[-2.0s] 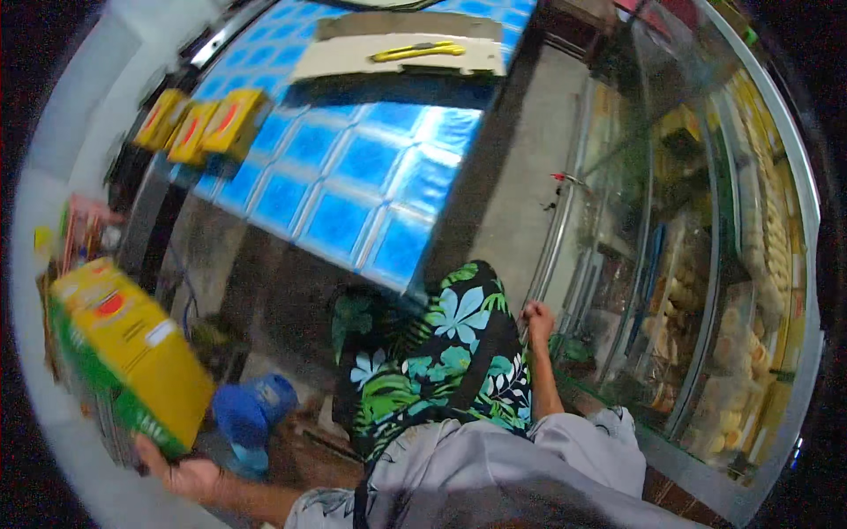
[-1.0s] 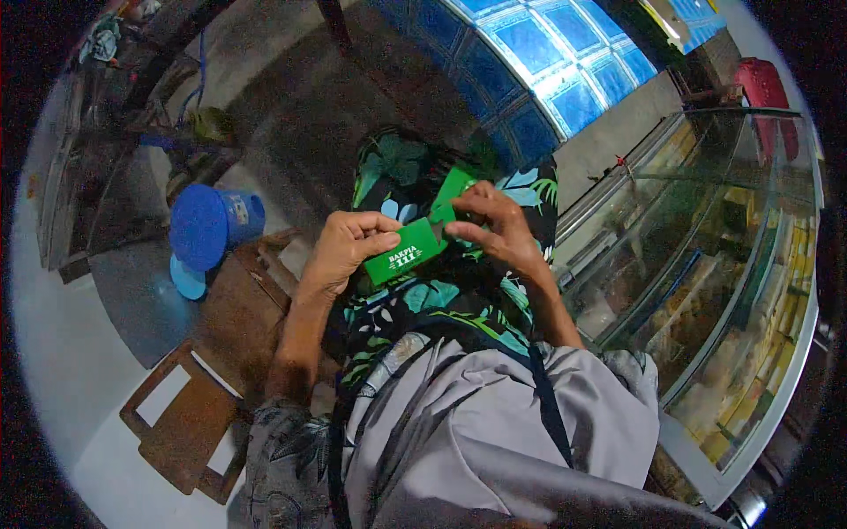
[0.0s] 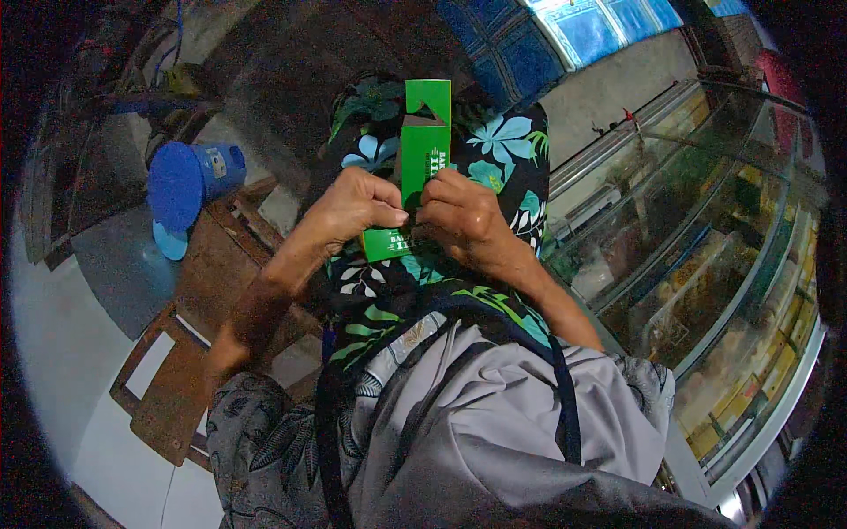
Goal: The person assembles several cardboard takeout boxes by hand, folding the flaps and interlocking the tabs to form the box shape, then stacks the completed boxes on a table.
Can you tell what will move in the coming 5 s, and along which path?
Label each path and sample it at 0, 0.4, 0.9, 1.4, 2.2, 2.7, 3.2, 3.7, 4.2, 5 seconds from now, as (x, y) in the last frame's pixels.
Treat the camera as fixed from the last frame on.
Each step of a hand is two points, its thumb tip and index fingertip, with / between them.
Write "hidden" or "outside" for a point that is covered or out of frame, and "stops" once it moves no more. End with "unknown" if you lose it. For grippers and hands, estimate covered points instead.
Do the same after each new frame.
yellow and green cardboard box: (417, 172) (422, 174) (406, 177) (413, 174) (423, 171) (368, 141) (390, 139) (409, 182) (418, 186) (450, 170)
yellow utility knife: hidden hidden hidden hidden hidden outside outside (447, 209) (431, 231) (467, 239)
left hand: (403, 222)/(398, 222) (394, 233)/(402, 214) (386, 231)/(396, 205) (387, 232)/(392, 208) (394, 230)/(388, 227) (346, 202)/(351, 189) (368, 209)/(378, 192) (366, 228)/(371, 217) (384, 241)/(387, 232) (403, 246)/(402, 231)
right hand: (431, 226)/(431, 220) (432, 228)/(432, 221) (423, 238)/(425, 228) (429, 231)/(427, 221) (500, 156)/(500, 137) outside unknown

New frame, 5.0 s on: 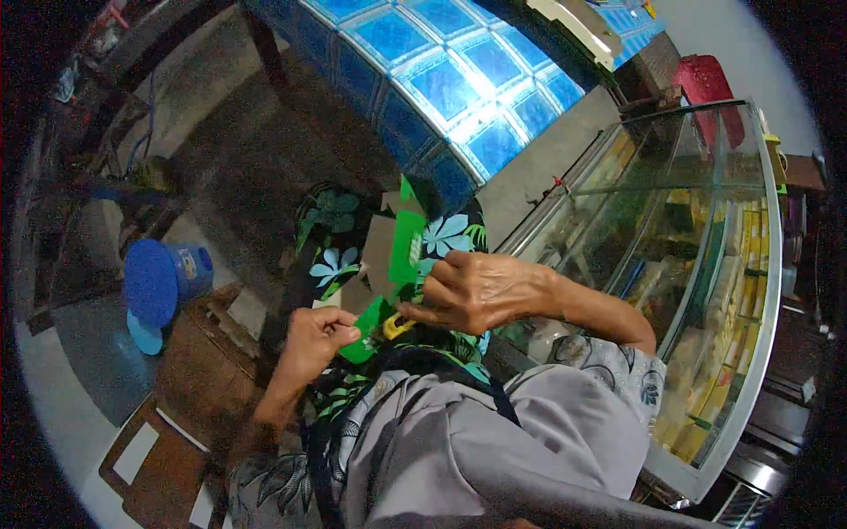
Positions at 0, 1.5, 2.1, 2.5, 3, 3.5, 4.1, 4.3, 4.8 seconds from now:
yellow and green cardboard box: (386, 271) (372, 300) (369, 298) (326, 319) (389, 304) (378, 306) (368, 291) stops
yellow utility knife: (398, 324) (497, 88) stops
left hand: (356, 336)/(355, 325) (347, 324)/(351, 318) (356, 336)/(359, 334) (281, 395)/(287, 384) (371, 361)/(376, 361) (373, 371)/(375, 367) (361, 350)/(368, 349) (361, 342)/(368, 343) (361, 340)/(355, 348)
right hand: (450, 314)/(412, 299) (400, 308)/(401, 295) (398, 335)/(389, 328) (350, 405)/(330, 400) (413, 367)/(401, 363) (415, 384)/(408, 374) (401, 357)/(396, 348) (395, 351)/(390, 342) (391, 358)/(385, 348)

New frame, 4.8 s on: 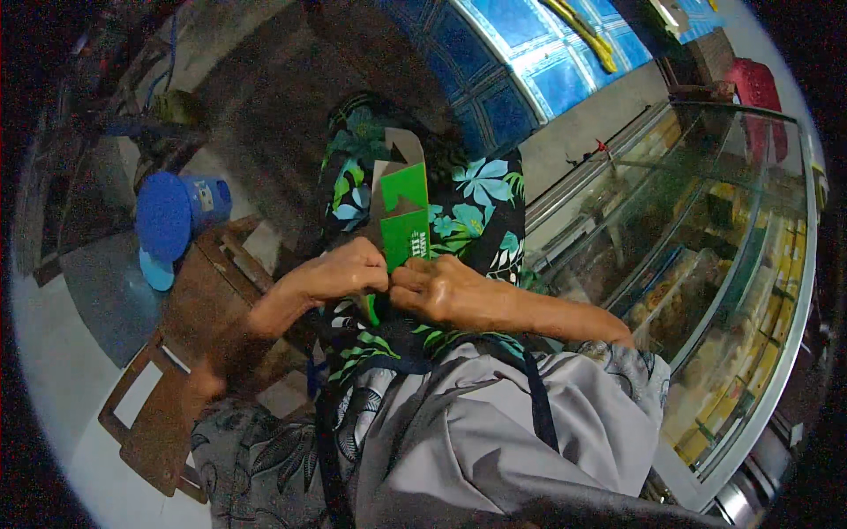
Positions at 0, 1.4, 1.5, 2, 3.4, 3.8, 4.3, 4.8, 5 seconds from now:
yellow and green cardboard box: (401, 225) (402, 230) (397, 234) (391, 256) (314, 183) (344, 183) (334, 205) (325, 197) (343, 191)
left hand: (385, 283)/(377, 291) (390, 211)/(389, 216) (400, 213)/(399, 216) (411, 229)/(414, 233) (373, 183)/(382, 183) (373, 190)/(376, 182) (398, 211)/(400, 202) (393, 220)/(390, 213) (368, 222)/(373, 217)
right hand: (417, 308)/(412, 296) (455, 194)/(453, 156) (449, 200)/(448, 166) (440, 238)/(428, 230) (405, 202)/(390, 175) (428, 198)/(420, 177) (422, 210)/(414, 193) (408, 220)/(428, 193) (400, 223)/(422, 195)

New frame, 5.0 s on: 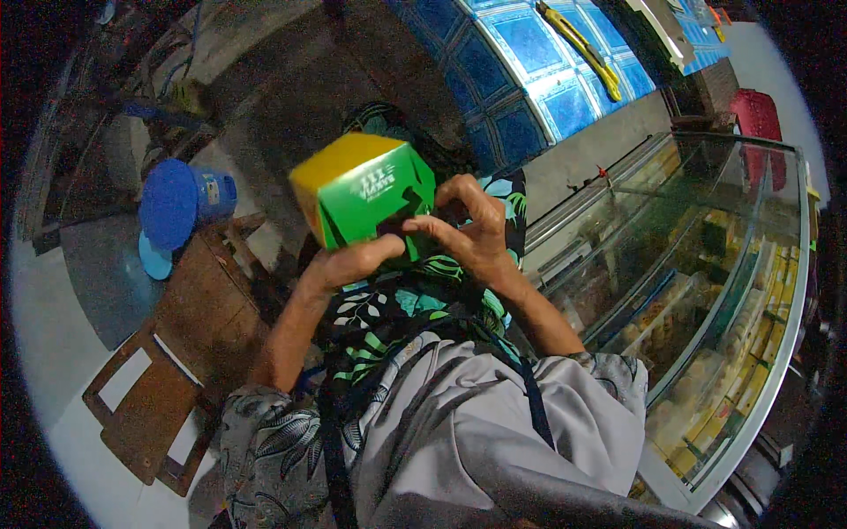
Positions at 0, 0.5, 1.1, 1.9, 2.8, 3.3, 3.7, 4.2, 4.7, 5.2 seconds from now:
yellow and green cardboard box: (364, 192) (404, 221) (396, 198) (398, 198) (393, 153) (383, 259) (382, 256) (389, 244) (379, 251) (375, 252)
left hand: (384, 224)/(388, 219) (409, 255)/(397, 252) (405, 187)/(401, 171) (413, 195)/(403, 179) (428, 233)/(411, 207) (389, 274)/(394, 253) (402, 270)/(402, 255) (417, 262)/(435, 228) (406, 250)/(431, 216) (405, 229)/(408, 224)
right hand: (416, 226)/(438, 202) (424, 226)/(417, 192) (441, 211)/(445, 186) (447, 205)/(441, 188) (428, 198)/(460, 193) (423, 217)/(400, 190) (431, 223)/(431, 206) (442, 236)/(424, 226) (428, 249)/(431, 240) (427, 225)/(407, 209)

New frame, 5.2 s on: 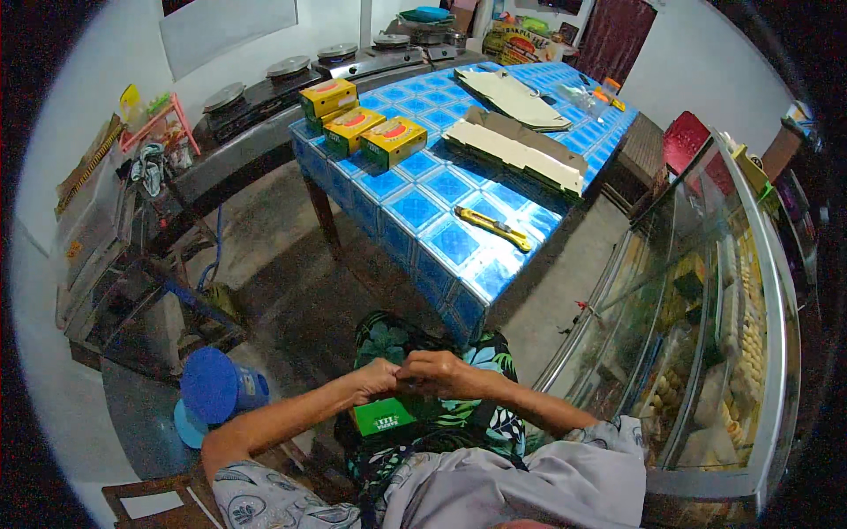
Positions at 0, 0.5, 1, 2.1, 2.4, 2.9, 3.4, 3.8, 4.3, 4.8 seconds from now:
yellow and green cardboard box: (388, 413) (387, 335) (400, 373) (410, 385) (402, 391) (413, 407) (406, 412) (408, 411) (412, 419) (399, 389)
left hand: (408, 394)/(410, 391) (382, 328)/(384, 328) (393, 372)/(409, 374) (378, 407)/(369, 398) (371, 411)/(373, 407) (375, 405)/(382, 395) (387, 438)/(370, 405) (391, 435)/(379, 403) (381, 416)/(389, 410) (355, 380)/(380, 390)
right hand: (421, 387)/(404, 378) (378, 389)/(385, 322) (414, 378)/(419, 340) (439, 391)/(437, 367) (440, 395)/(434, 372) (440, 395)/(429, 385) (423, 425)/(407, 398) (432, 421)/(410, 402) (444, 434)/(416, 417) (427, 385)/(419, 356)

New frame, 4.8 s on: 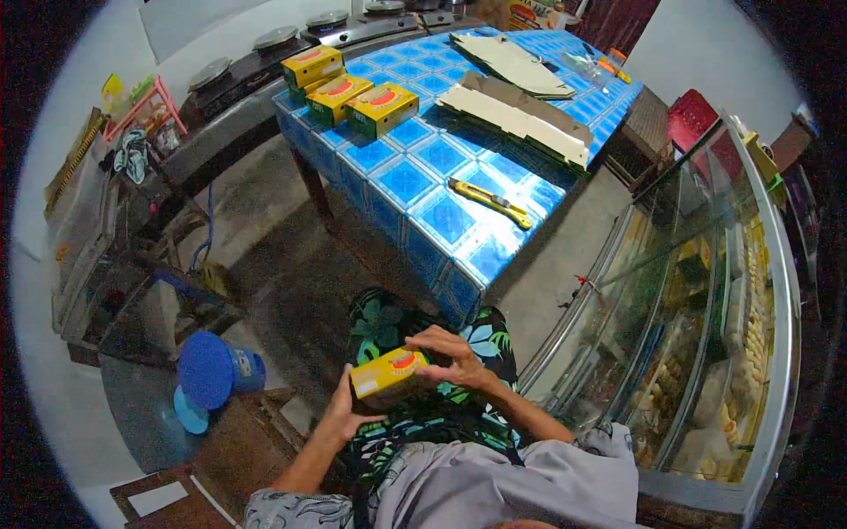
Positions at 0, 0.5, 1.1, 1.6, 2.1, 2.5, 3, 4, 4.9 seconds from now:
yellow and green cardboard box: (389, 377) (350, 324) (386, 83) (351, 70) (373, 71) stops
yellow and green cardboard box blank: (516, 118) (516, 118) (516, 118) (516, 118) (516, 118) (518, 114) (496, 101) (411, 393) (376, 408)
left hand: (346, 365)/(373, 373) (327, 335)/(325, 321) (371, 312)/(373, 301) (357, 325)/(361, 318) (360, 319)/(366, 313) (356, 327)/(364, 320) (367, 332)/(367, 319) (355, 373)/(362, 379) (374, 391)/(377, 387)
right hand: (419, 372)/(410, 341) (386, 334)/(391, 293) (452, 79)/(448, 89) (391, 65)/(395, 71) (536, 150)/(542, 152) (521, 134)/(528, 145) (531, 112)/(532, 115) (415, 352)/(410, 337) (393, 395)/(393, 388)

